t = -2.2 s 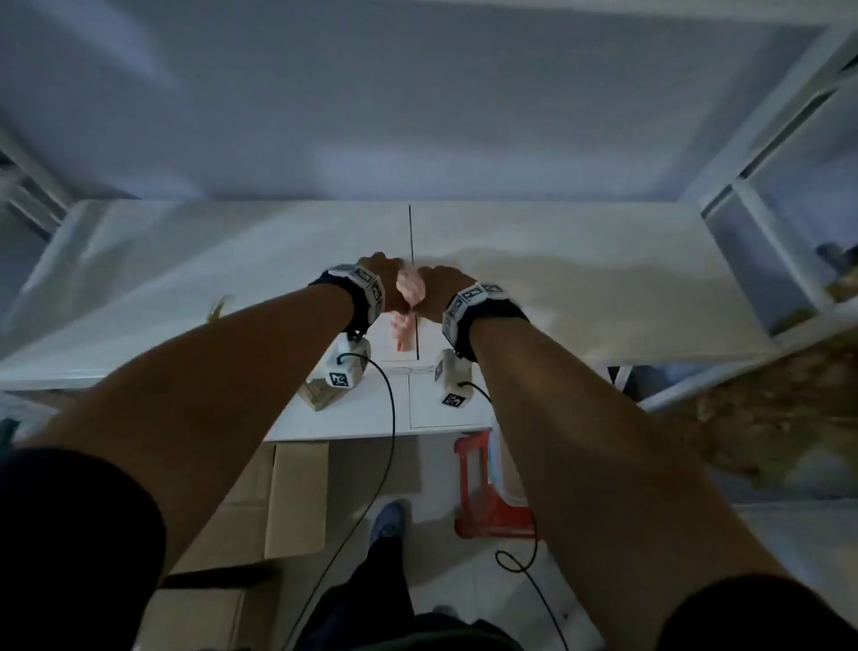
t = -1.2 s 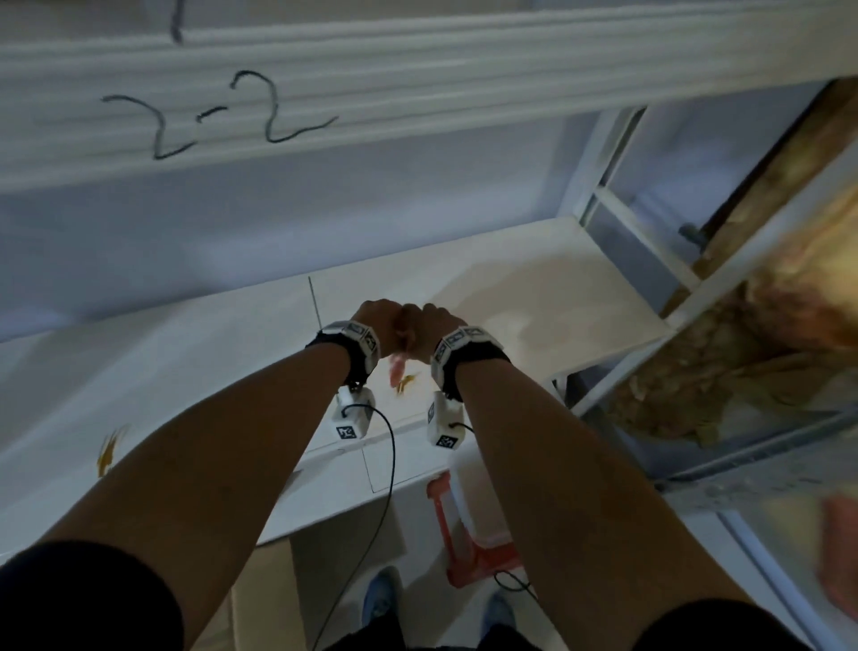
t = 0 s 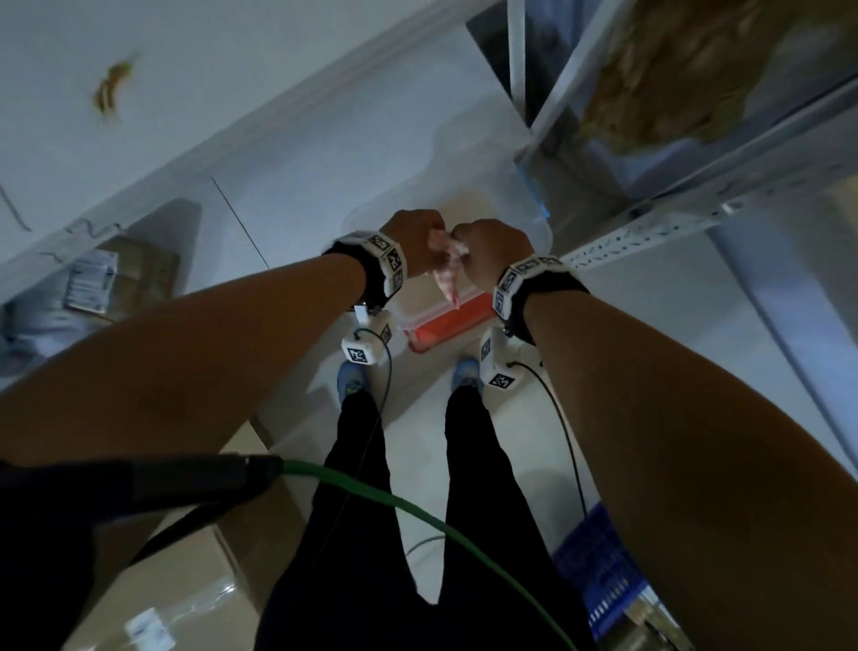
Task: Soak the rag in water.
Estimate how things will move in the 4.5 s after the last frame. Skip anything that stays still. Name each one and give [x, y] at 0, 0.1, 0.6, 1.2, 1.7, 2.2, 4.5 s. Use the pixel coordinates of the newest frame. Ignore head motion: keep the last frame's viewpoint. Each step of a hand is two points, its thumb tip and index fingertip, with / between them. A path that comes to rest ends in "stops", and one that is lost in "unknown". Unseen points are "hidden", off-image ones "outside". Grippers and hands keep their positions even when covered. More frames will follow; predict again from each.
pink checkered rag: [449, 258] [446, 259] [434, 252] [420, 260] [419, 256] [424, 300] [430, 252]
left hand: [452, 257]/[440, 235] [450, 258]/[439, 240] [427, 254]/[425, 238] [407, 258]/[418, 239] [414, 275]/[423, 256] [409, 306]/[410, 299] [431, 246]/[429, 258]
right hand: [462, 247]/[461, 248] [462, 250]/[460, 251] [446, 260]/[444, 237] [425, 259]/[424, 256] [428, 280]/[424, 278] [427, 287]/[430, 274] [425, 240]/[422, 240]

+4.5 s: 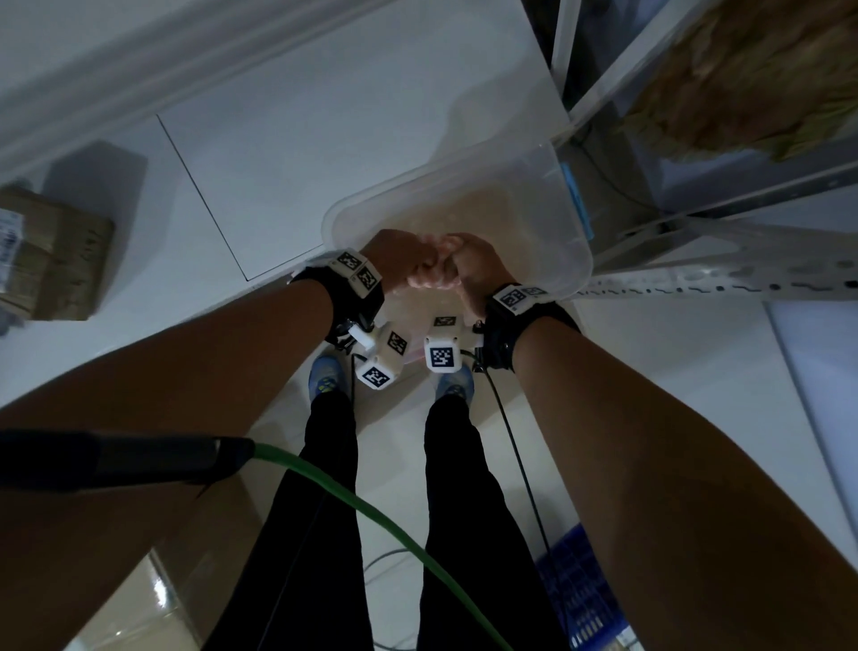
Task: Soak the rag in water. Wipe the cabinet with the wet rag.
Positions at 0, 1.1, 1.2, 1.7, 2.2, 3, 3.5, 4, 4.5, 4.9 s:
pink checkered rag: [436, 268] [427, 284] [429, 282] [435, 269] [499, 236] hidden outside outside outside outside
left hand: [439, 263]/[434, 276] [420, 286]/[432, 277] [424, 286]/[430, 280] [428, 273]/[431, 249] [465, 189]/[464, 177] unknown
right hand: [431, 251]/[428, 252] [410, 284]/[430, 283] [419, 280]/[435, 278] [440, 236]/[435, 241] [519, 167]/[530, 190] unknown

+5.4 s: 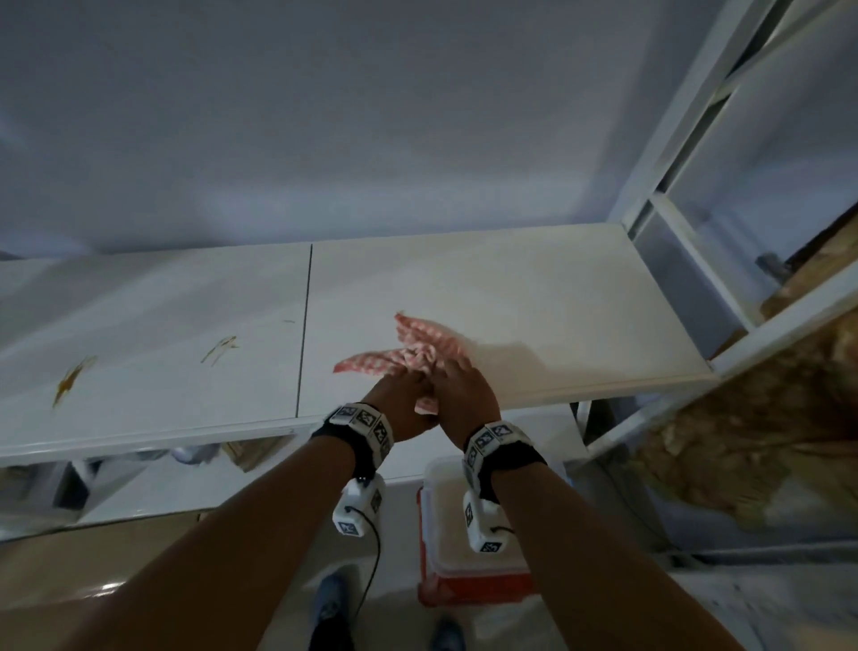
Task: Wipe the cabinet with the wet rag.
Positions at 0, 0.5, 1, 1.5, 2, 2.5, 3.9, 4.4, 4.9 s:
pink checkered rag: [420, 353] [384, 334] [295, 342] [375, 347] [380, 334] [377, 352] [387, 313] [388, 339] [431, 357]
left hand: [437, 415]/[439, 386] [377, 382]/[380, 348] [257, 404]/[274, 366] [370, 406]/[380, 369] [381, 388]/[390, 352] [360, 405]/[374, 391] [377, 350]/[383, 346] [376, 387]/[381, 379] [418, 412]/[429, 402]
right hand: [434, 397]/[433, 374] [381, 367]/[380, 342] [266, 398]/[272, 372] [372, 402]/[373, 373] [388, 376]/[389, 349] [371, 398]/[375, 389] [381, 349]/[387, 324] [384, 384]/[386, 364] [430, 402]/[430, 386]

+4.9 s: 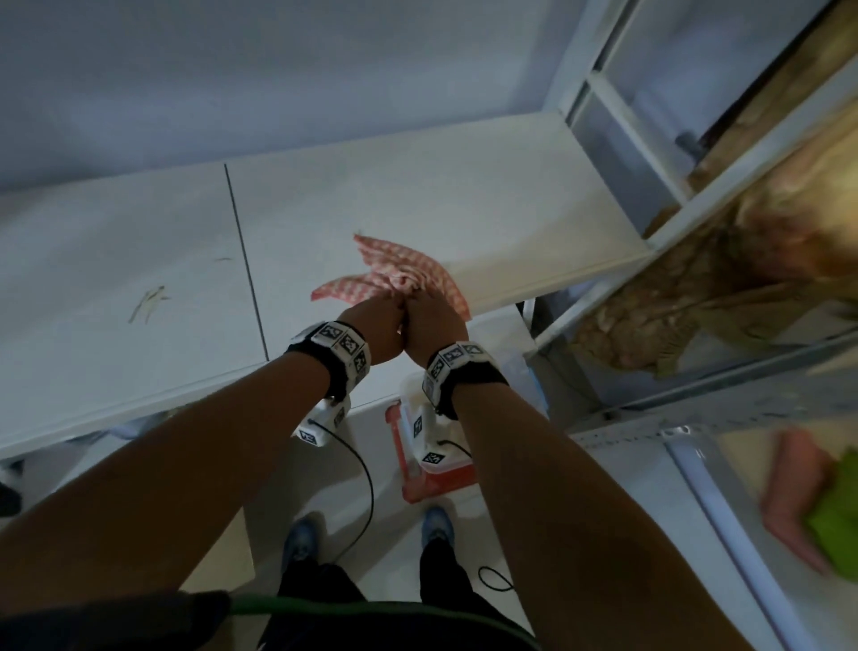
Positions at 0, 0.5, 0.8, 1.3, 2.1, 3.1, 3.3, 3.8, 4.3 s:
pink checkered rag: [399, 274] [434, 254] [434, 255] [378, 269] [151, 292] [151, 294] [149, 276] [191, 290] [193, 244]
left hand: [399, 331]/[405, 320] [440, 304]/[437, 298] [440, 298]/[444, 282] [367, 308]/[371, 288] [143, 342]/[154, 322] [156, 355]/[163, 322] [153, 334]/[157, 299] [204, 351]/[209, 337] [199, 298]/[208, 284]
right hand: [407, 319]/[403, 304] [444, 294]/[442, 272] [437, 301]/[438, 277] [370, 319]/[380, 305] [153, 336]/[158, 309] [157, 349]/[157, 316] [154, 321]/[151, 285] [211, 331]/[208, 312] [189, 276]/[194, 241]

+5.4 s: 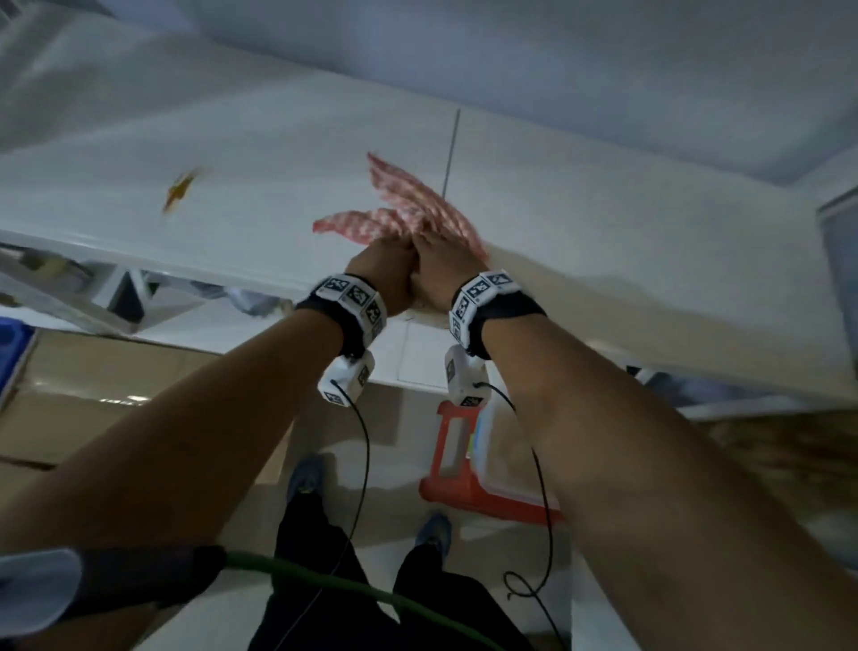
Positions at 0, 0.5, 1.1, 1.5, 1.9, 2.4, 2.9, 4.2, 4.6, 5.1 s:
pink checkered rag: [409, 217] [381, 191] [153, 158] [158, 177] [150, 143] [164, 180] [172, 156] [170, 154] [167, 167] [165, 171]
left hand: [413, 281]/[421, 258] [367, 245]/[381, 235] [140, 221]/[168, 193] [139, 250]/[182, 231] [155, 199]/[172, 176] [138, 254]/[185, 242] [167, 223]/[191, 210] [164, 227]/[185, 210] [165, 250]/[188, 234] [162, 259]/[185, 216]
right hand: [414, 272]/[415, 229] [373, 243]/[378, 219] [152, 217]/[153, 169] [150, 246]/[161, 207] [152, 186]/[170, 163] [153, 247]/[172, 213] [165, 200]/[176, 172] [174, 204]/[169, 168] [170, 213]/[172, 192] [173, 209]/[169, 193]

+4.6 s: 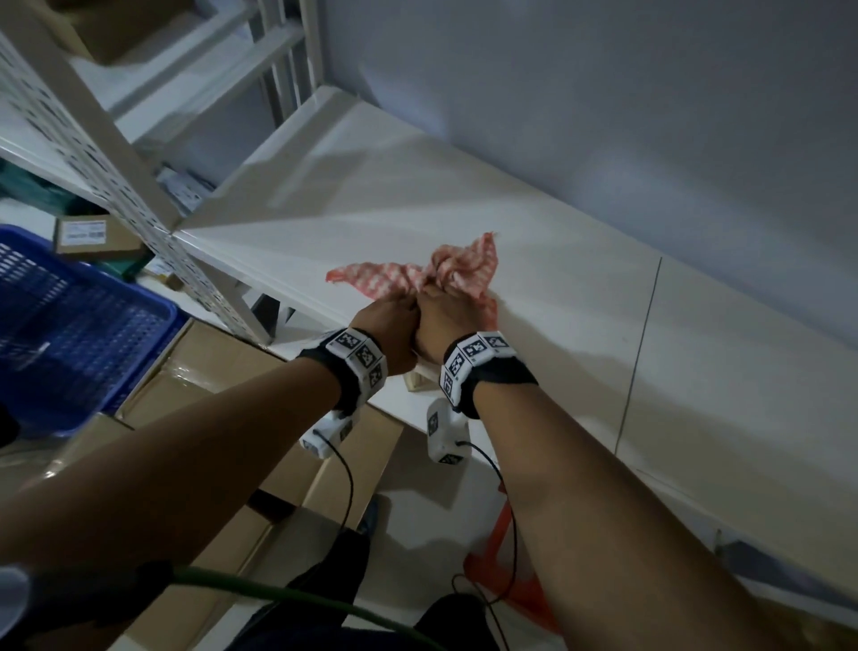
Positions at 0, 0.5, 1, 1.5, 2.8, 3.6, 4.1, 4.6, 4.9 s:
pink checkered rag: [429, 275] [423, 275] [413, 265] [411, 286] [430, 299] [426, 273] [453, 320] [443, 291] [434, 257]
left hand: [410, 349]/[414, 325] [406, 357]/[420, 313] [412, 348]/[416, 312] [385, 370]/[409, 334] [400, 341]/[412, 334] [412, 307]/[419, 282] [437, 369]/[442, 347] [426, 326]/[430, 306] [412, 286]/[416, 256]
right hand: [425, 319]/[422, 294] [422, 311]/[411, 289] [412, 288]/[415, 274] [404, 315]/[400, 311] [418, 331]/[413, 319] [418, 285]/[414, 277] [451, 354]/[441, 319] [435, 309]/[427, 291] [419, 268]/[414, 249]

